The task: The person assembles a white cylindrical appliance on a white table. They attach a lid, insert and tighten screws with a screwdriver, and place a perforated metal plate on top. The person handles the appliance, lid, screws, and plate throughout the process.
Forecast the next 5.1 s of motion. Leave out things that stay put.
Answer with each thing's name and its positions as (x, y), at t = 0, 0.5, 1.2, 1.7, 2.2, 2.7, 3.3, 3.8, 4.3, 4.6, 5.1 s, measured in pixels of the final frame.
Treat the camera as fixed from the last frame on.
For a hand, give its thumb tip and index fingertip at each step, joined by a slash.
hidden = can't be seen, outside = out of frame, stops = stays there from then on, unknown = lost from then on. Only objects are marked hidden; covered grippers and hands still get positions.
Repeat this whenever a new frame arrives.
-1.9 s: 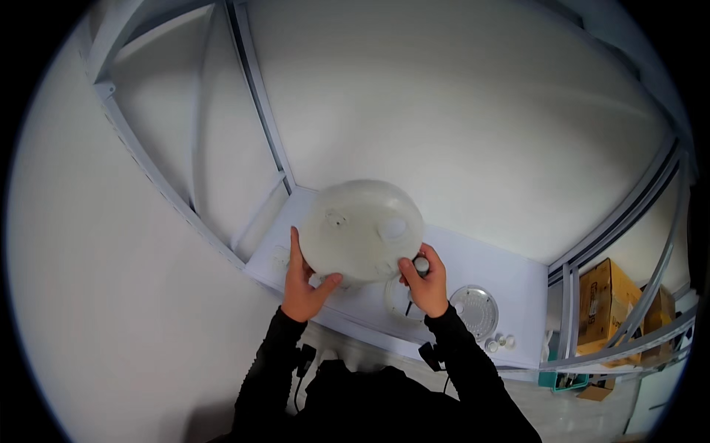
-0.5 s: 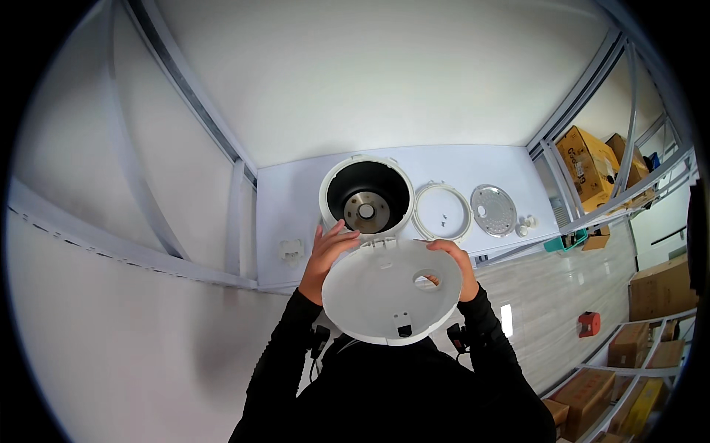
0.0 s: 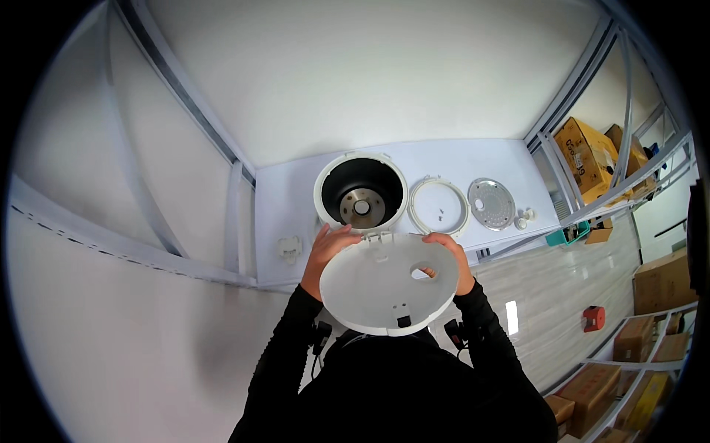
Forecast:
white cooker lid: (388, 284) (390, 286) (390, 282) (385, 259) (365, 185) (360, 182) (358, 190) stops
gray-handled screwdriver: hidden hidden hidden hidden (425, 222) (415, 203) (414, 203) (416, 205) (433, 226) (404, 244) (381, 255)
left hand: (361, 262)/(360, 242) (362, 265)/(361, 244) (361, 265)/(360, 241) (360, 254)/(353, 233) (364, 234)/(320, 198) (360, 221)/(308, 202) (357, 219)/(311, 204) (355, 217)/(316, 202) (304, 253)/(290, 239) (306, 259)/(298, 248) (303, 257)/(291, 249)
right hand: (417, 269)/(424, 240) (417, 273)/(424, 244) (416, 268)/(423, 237) (414, 254)/(421, 226) (403, 211)/(408, 198) (396, 197)/(404, 188) (393, 198)/(402, 192) (396, 196)/(409, 190) (413, 213)/(418, 199) (382, 246)/(383, 231) (360, 261)/(358, 246)

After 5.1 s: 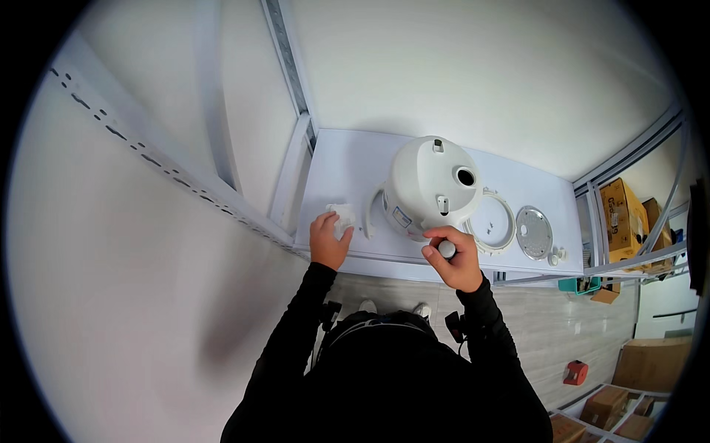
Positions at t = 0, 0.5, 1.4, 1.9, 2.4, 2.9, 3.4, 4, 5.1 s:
gray-handled screwdriver: (446, 250) (438, 260) (453, 248) (451, 245) (453, 243) (451, 241) (478, 250) (455, 259) (477, 285)
small white hinge cover: (341, 217) (406, 259) (443, 237) (441, 232) (437, 233) (440, 233) (433, 233) stops
left hand: (350, 229)/(340, 218) (404, 262)/(395, 248) (426, 241)/(420, 230) (430, 234)/(431, 205) (427, 234)/(430, 207) (427, 234)/(432, 206) (384, 229)/(375, 207) (354, 238)/(351, 227) (410, 237)/(415, 233)
right hand: (424, 250)/(426, 236) (415, 265)/(419, 250) (435, 242)/(441, 234) (434, 239)/(441, 233) (435, 237)/(448, 233) (436, 238)/(443, 235) (476, 241)/(481, 225) (464, 246)/(459, 235) (513, 313)/(506, 287)

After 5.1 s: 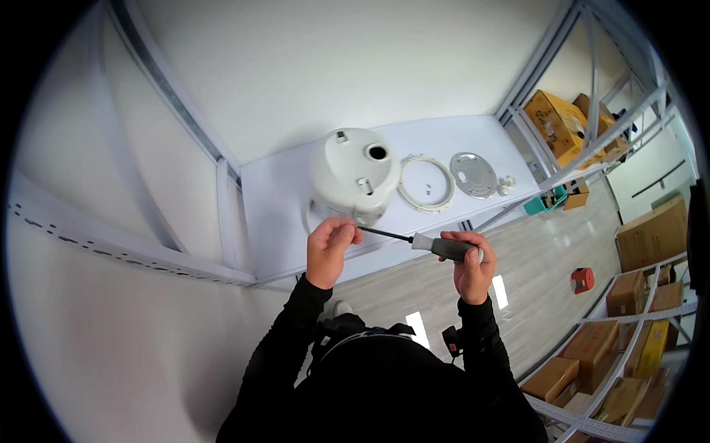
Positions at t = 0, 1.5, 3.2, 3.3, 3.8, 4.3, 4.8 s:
gray-handled screwdriver: (427, 243) (434, 307) (394, 258) stops
small screw: (357, 226) (395, 263) (370, 213) (371, 214) hidden hidden hidden
left hand: (347, 228)/(352, 223) (384, 253)/(389, 250) (391, 257)/(398, 250) (393, 257)/(394, 251) (388, 257)/(390, 252) (388, 256)/(393, 248) (389, 256)/(398, 249)
right hand: (473, 251)/(456, 232) (442, 334)/(444, 308) (404, 281)/(408, 270) (398, 289)/(411, 269) (404, 284)/(407, 267) (401, 285)/(404, 265) (404, 279)/(401, 267)

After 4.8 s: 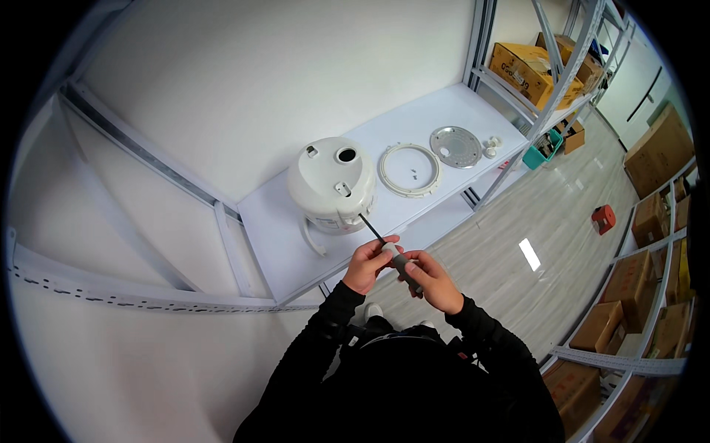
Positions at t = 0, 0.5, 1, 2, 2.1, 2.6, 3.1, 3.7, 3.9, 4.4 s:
gray-handled screwdriver: (392, 250) (394, 251) (393, 254) (394, 255) (394, 256) (396, 255) (400, 257) (411, 252) (408, 244) (435, 242)
left hand: (387, 250)/(396, 240) (387, 246)/(395, 237) (390, 249)/(395, 239) (394, 256)/(399, 242) (392, 259)/(398, 244) (396, 263)/(403, 246) (393, 264)/(396, 255) (332, 250)/(324, 254) (322, 246)/(308, 252) (327, 259)/(310, 267)
right hand: (405, 267)/(401, 256) (411, 265)/(403, 256) (407, 267)/(400, 260) (407, 271)/(400, 257) (407, 271)/(399, 259) (412, 269)/(409, 261) (406, 283)/(411, 262) (430, 267)/(420, 247) (427, 261)/(415, 243) (454, 259)/(442, 241)

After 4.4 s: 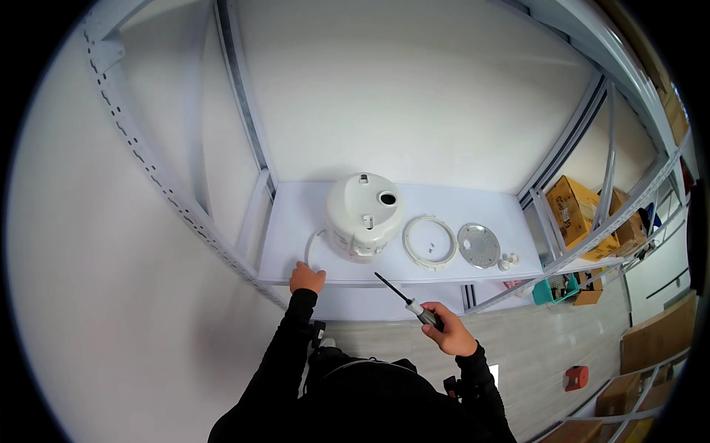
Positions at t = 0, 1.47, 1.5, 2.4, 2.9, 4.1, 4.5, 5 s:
gray-handled screwdriver: (415, 307) (490, 303) (487, 305) (417, 216) (399, 195) (416, 177) stops
curved white handle: (311, 246) (442, 296) (442, 293) (352, 201) (351, 200) (369, 191) (366, 190) (357, 192)
left hand: (321, 272)/(304, 269) (420, 331)/(412, 313) (421, 331)/(413, 313) (354, 242)/(347, 220) (356, 235)/(343, 214) (373, 230)/(352, 199) (370, 222)/(343, 200) (363, 222)/(339, 200)
right hand: (422, 329)/(421, 310) (470, 315)/(464, 298) (467, 314)/(464, 298) (402, 222)/(406, 215) (390, 201)/(389, 189) (402, 191)/(394, 173) (402, 194)/(392, 173) (401, 197)/(389, 172)

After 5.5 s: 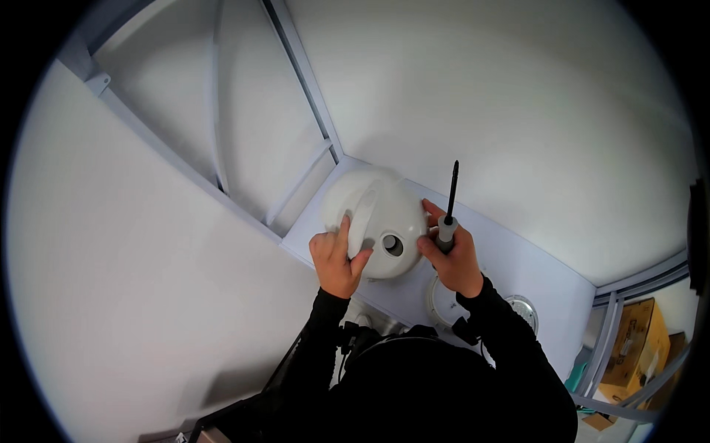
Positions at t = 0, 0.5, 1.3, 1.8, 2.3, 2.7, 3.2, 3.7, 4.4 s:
white cooker lid: (375, 224) (382, 215) (389, 222) (374, 228) (359, 225) (333, 210) (289, 202) (317, 180) (379, 159)
white cylindrical cooker body: (367, 275) (367, 275) (367, 275) (367, 275) (367, 275) (367, 275) (367, 275) (367, 230) (392, 241)
gray-handled screwdriver: (447, 226) (450, 216) (448, 220) (445, 244) (423, 267) (383, 261) (310, 244) (385, 249) (373, 280)
curved white handle: (363, 217) (373, 209) (386, 217) (372, 217) (368, 212) (339, 197) (297, 194) (316, 172) hidden
left hand: (373, 251)/(345, 215) (381, 243)/(351, 207) (378, 250)/(345, 223) (347, 241)/(330, 212) (330, 224)/(336, 203) (319, 223)/(320, 207) (335, 251)/(302, 209) (328, 225)/(318, 196) (369, 198)/(377, 189)
right hand: (420, 243)/(424, 206) (427, 230)/(433, 198) (431, 230)/(436, 223) (423, 247)/(428, 239) (396, 266)/(414, 248) (354, 259)/(375, 231) (287, 255)/(296, 223) (379, 258)/(384, 241) (363, 290)/(373, 271)

